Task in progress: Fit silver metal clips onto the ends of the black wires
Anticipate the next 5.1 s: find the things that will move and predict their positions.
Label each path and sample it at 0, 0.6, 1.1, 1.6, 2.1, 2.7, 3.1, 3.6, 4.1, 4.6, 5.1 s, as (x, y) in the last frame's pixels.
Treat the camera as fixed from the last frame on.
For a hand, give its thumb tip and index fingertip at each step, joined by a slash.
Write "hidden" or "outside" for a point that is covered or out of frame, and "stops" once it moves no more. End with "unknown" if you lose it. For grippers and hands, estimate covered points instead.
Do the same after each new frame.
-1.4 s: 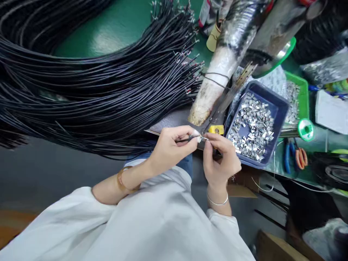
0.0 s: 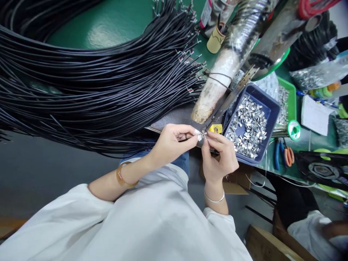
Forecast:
black wire: (186, 136) (186, 138) (185, 161) hidden hidden hidden hidden hidden hidden hidden hidden
black wire: hidden hidden hidden (141, 53) (195, 180) (188, 143) (188, 144) (190, 146) (190, 148) (187, 141) (187, 135)
silver metal clip: (203, 135) (203, 134) (199, 171) hidden hidden hidden hidden hidden hidden hidden hidden
thin silver solder wire: (258, 186) (262, 181) (271, 158) (266, 176) (263, 189) (264, 199) (265, 195) (263, 194) (262, 193) (262, 193) (262, 190)
left hand: (202, 138)/(202, 143) (205, 137)/(205, 139) (196, 161)/(196, 164) (152, 65)/(147, 70) (198, 182)/(197, 181) (202, 145)/(200, 148) (200, 142)/(200, 144) (205, 147)/(198, 154) (209, 153)/(198, 157) (204, 148)/(200, 147) (202, 140)/(199, 143)
right hand: (204, 140)/(205, 141) (204, 141)/(206, 142) (238, 159)/(235, 158) unknown

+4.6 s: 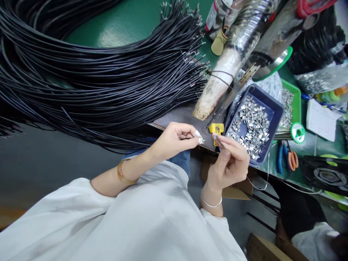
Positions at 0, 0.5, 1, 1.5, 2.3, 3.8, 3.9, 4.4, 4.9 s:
black wire: (188, 137) (188, 131) (190, 130) (190, 129) (190, 129) (189, 132) (188, 132) (187, 132) (184, 151)
silver metal clip: (203, 141) (205, 133) (206, 130) (206, 129) (206, 130) (207, 130) (206, 130) (204, 130) (198, 156)
thin silver solder wire: (260, 188) (261, 187) (261, 185) (261, 183) (262, 182) (261, 183) (261, 183) (260, 179) hidden
left hand: (204, 145)/(200, 144) (202, 136)/(200, 139) (203, 132)/(202, 135) (203, 131)/(203, 135) (203, 132)/(204, 135) (200, 131)/(199, 138) (200, 131)/(200, 138) (200, 132)/(202, 136) (194, 151)/(197, 153)
right hand: (220, 148)/(220, 141) (208, 142)/(208, 142) (206, 139)/(208, 140) (206, 139)/(208, 138) (206, 137)/(207, 138) (205, 137)/(207, 138) (205, 137)/(207, 137) (202, 139)/(205, 142) unknown

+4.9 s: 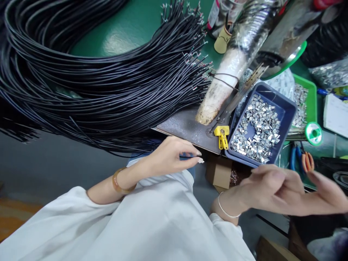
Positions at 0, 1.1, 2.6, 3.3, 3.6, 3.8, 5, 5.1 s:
black wire: (188, 157) (186, 139) (191, 138) (192, 134) stops
silver metal clip: (202, 161) (205, 138) (209, 138) (210, 134) stops
thin silver solder wire: hidden (271, 204) (270, 198) (270, 193) (271, 191) stops
left hand: (198, 157)/(201, 158) (201, 142)/(197, 152) (208, 143)/(207, 144) (208, 137)/(207, 140) (207, 138)/(208, 140) (208, 139)/(208, 140) (207, 136)/(208, 138) (207, 136)/(208, 138)

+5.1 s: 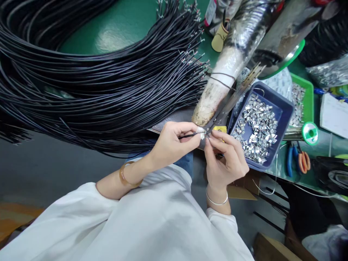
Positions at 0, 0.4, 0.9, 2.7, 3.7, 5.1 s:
black wire: (188, 136) (186, 140) (188, 148) (188, 160) hidden hidden
black wire: hidden hidden hidden hidden (144, 64) (189, 144)
silver metal clip: (208, 134) (207, 138) (205, 146) (203, 167) hidden hidden
thin silver solder wire: (268, 193) (268, 193) (265, 199) hidden hidden (272, 202)
left hand: (203, 137)/(205, 139) (200, 141)/(206, 144) (197, 148)/(208, 148) (196, 162)/(199, 163) (142, 82)/(140, 90) (202, 145)/(202, 148)
right hand: (207, 141)/(207, 141) (214, 146)/(217, 146) (203, 149)/(202, 151) unknown

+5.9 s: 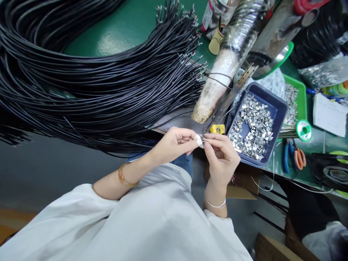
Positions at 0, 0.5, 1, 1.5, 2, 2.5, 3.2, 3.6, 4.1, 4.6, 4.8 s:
black wire: (188, 140) (187, 142) (188, 140) (186, 138) (186, 141) (190, 144) (188, 137) (188, 138) (189, 134) (189, 130) (188, 131)
silver metal clip: (203, 138) (203, 142) (206, 141) (204, 143) (205, 141) (206, 144) (203, 141) (203, 142) (204, 136) (207, 132) (205, 132)
left hand: (207, 146)/(196, 151) (209, 149)/(195, 154) (205, 148)/(202, 149) (202, 143)/(200, 142) (202, 144)/(197, 146) (200, 148)/(198, 152) (202, 142)/(199, 145) (201, 143)/(199, 146) (202, 139)/(203, 141) (204, 133)/(204, 137) (202, 134)/(202, 138)
right hand: (205, 142)/(204, 141) (204, 145)/(204, 142) (215, 143)/(213, 142) (206, 149)/(209, 149) (217, 147)/(219, 147) (207, 146)/(208, 143) (220, 153)/(215, 144) (214, 147)/(213, 146) (204, 144)/(206, 147) (207, 139)/(208, 140) (205, 141)/(207, 143)

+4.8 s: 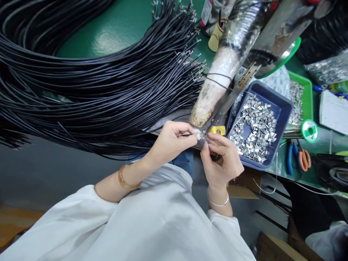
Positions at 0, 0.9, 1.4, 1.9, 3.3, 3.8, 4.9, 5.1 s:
black wire: (186, 134) (188, 136) (185, 136) (188, 144) stops
left hand: (200, 137)/(201, 141) (202, 140)/(202, 141) (202, 140)/(202, 141) (197, 144)/(200, 147) (202, 140)/(200, 143) (201, 140)/(198, 143) (201, 141)/(197, 143) (199, 143)/(198, 145)

